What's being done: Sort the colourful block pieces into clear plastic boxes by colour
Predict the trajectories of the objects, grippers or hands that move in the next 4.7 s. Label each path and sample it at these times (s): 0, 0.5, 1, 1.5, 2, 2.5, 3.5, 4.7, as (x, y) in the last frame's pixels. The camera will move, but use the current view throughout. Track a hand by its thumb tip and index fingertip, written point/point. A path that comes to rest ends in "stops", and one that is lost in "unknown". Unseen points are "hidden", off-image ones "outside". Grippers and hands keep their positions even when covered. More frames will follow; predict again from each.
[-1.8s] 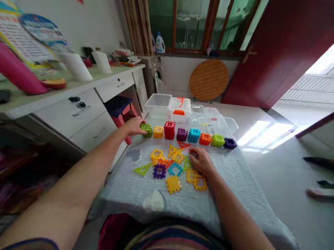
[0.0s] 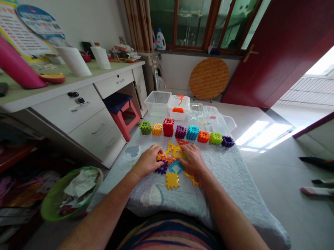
yellow square frame piece: (160, 154) (159, 155) (158, 154) (157, 152) (156, 152) (155, 153) (153, 151) (151, 149)
yellow square window piece: (177, 153) (179, 152) (184, 150) (184, 154) (185, 153) (185, 154) (181, 154) (184, 155)
left hand: (162, 162)/(162, 155) (164, 163)/(165, 155) (159, 158)/(167, 157) (157, 159)/(160, 149) (157, 158)/(159, 147) (155, 159)/(155, 150) (155, 160)/(155, 163) (153, 153)/(155, 146)
right hand: (179, 157)/(179, 149) (181, 154)/(180, 152) (186, 153)/(184, 150) (183, 159)/(183, 149) (183, 158)/(184, 148) (183, 158)/(184, 150) (179, 158)/(172, 152) (190, 151)/(186, 148)

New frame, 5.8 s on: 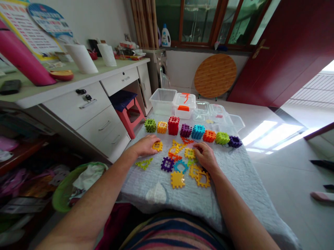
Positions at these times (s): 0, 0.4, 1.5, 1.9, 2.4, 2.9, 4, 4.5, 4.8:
yellow square frame piece: (157, 146) (158, 146) (163, 123) stops
orange triangle piece: (175, 157) (175, 157) (175, 157) (175, 157) (175, 157) (174, 157) (168, 154) stops
left hand: (158, 152)/(160, 143) (157, 152)/(159, 145) (160, 127)/(163, 123) (160, 130)/(163, 126) (164, 130)/(166, 124) (174, 156)/(175, 155) (161, 148)/(162, 147) stops
right hand: (195, 150)/(192, 148) (196, 150)/(192, 148) (196, 150)/(192, 149) (196, 150)/(192, 149) (191, 154)/(190, 147) (189, 156)/(188, 147) (194, 150)/(193, 148) (189, 156)/(190, 146) (189, 158)/(189, 146)

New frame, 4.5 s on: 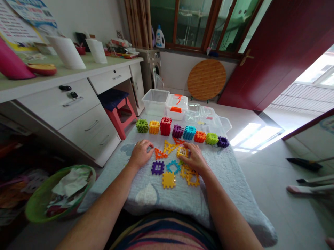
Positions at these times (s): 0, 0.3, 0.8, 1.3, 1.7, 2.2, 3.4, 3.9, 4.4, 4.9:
yellow square window piece: (183, 152) (181, 153) (187, 150) (187, 150) (180, 152) (182, 153) (156, 122) stops
left hand: (153, 149)/(153, 148) (153, 149)/(153, 148) (152, 149)/(153, 148) (152, 149)/(153, 148) (170, 155)/(172, 147) (180, 157)/(182, 151) (151, 125)/(154, 124) (159, 129)/(161, 125) (159, 154)/(161, 152) (155, 175)/(161, 165)
right hand: (181, 156)/(182, 146) (180, 158)/(180, 146) (187, 154)/(187, 143) (188, 154)/(187, 143) (183, 156)/(183, 142) (199, 152)/(197, 148) stops

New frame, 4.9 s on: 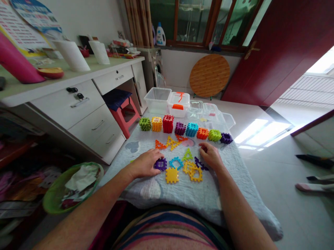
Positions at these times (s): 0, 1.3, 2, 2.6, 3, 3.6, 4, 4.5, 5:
purple square window piece: (161, 164) (190, 148) (229, 136) stops
light blue square piece: (176, 163) (176, 163) (176, 163) (176, 163) (178, 160) (188, 146) (189, 151) (193, 144) (194, 125)
solid yellow square piece: (172, 176) (172, 176) (172, 176) (172, 174) (173, 173) (173, 174) (173, 173) (171, 170) (170, 165)
left hand: (158, 171)/(164, 161) (179, 166)/(181, 150) (177, 181)/(178, 165) (178, 176)/(176, 160) (178, 175)/(176, 162) (173, 170)/(174, 161) (177, 177)/(177, 164) (175, 176)/(175, 157) (172, 171)/(174, 156)
right hand: (201, 150)/(198, 147) (192, 154)/(190, 144) (232, 140)/(229, 133) (231, 137)/(230, 130) (182, 165)/(176, 157) (189, 148)/(189, 147) (189, 156)/(190, 146) (194, 149)/(194, 140) (196, 128)/(196, 121)

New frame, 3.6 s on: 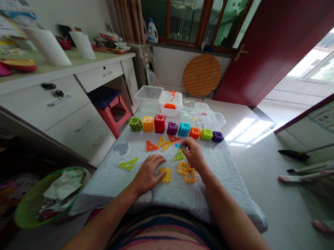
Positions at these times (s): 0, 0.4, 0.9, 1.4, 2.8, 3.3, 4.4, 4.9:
light blue square piece: (181, 147) (181, 151) (186, 144) (187, 124) stops
solid yellow square piece: (165, 175) (165, 175) (163, 171) (162, 167) hidden (159, 163) (155, 162) (155, 161)
yellow square frame piece: (183, 168) (183, 168) (183, 168) (183, 168) (180, 165) (178, 157) (168, 155) (169, 156)
yellow square piece with arched hole: (190, 176) (190, 176) (190, 176) (190, 176) (184, 171) (180, 163) (172, 163) (174, 160)
left hand: (165, 171)/(166, 162) (169, 179)/(169, 165) (166, 177)/(167, 158) (163, 173)/(166, 157) unknown
right hand: (181, 148)/(181, 147) (181, 156)/(182, 146) (186, 149)/(186, 140) (189, 128)/(188, 121) (183, 178)/(181, 169) (178, 166)/(176, 157) (172, 165)/(173, 155) (179, 161)/(179, 164)

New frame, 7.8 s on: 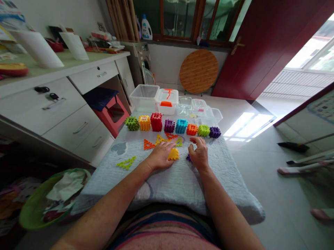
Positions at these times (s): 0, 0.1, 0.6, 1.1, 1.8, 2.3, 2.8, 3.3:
solid yellow square piece: (173, 154) (173, 154) (175, 155) (175, 154) (174, 154) (172, 154) (138, 115) (144, 117)
left hand: (175, 160)/(177, 146) (175, 160)/(178, 145) (176, 160)/(179, 145) (176, 159)/(178, 146) (176, 158)/(180, 145) (172, 159)/(177, 146) (141, 120)/(142, 111) (144, 121)/(148, 114)
right hand: (192, 146)/(189, 140) (193, 145)/(190, 140) (197, 144)/(194, 139) (183, 154)/(179, 155) (183, 155)/(178, 157) (191, 149)/(185, 149) (195, 145)/(191, 145) (197, 144)/(193, 144)

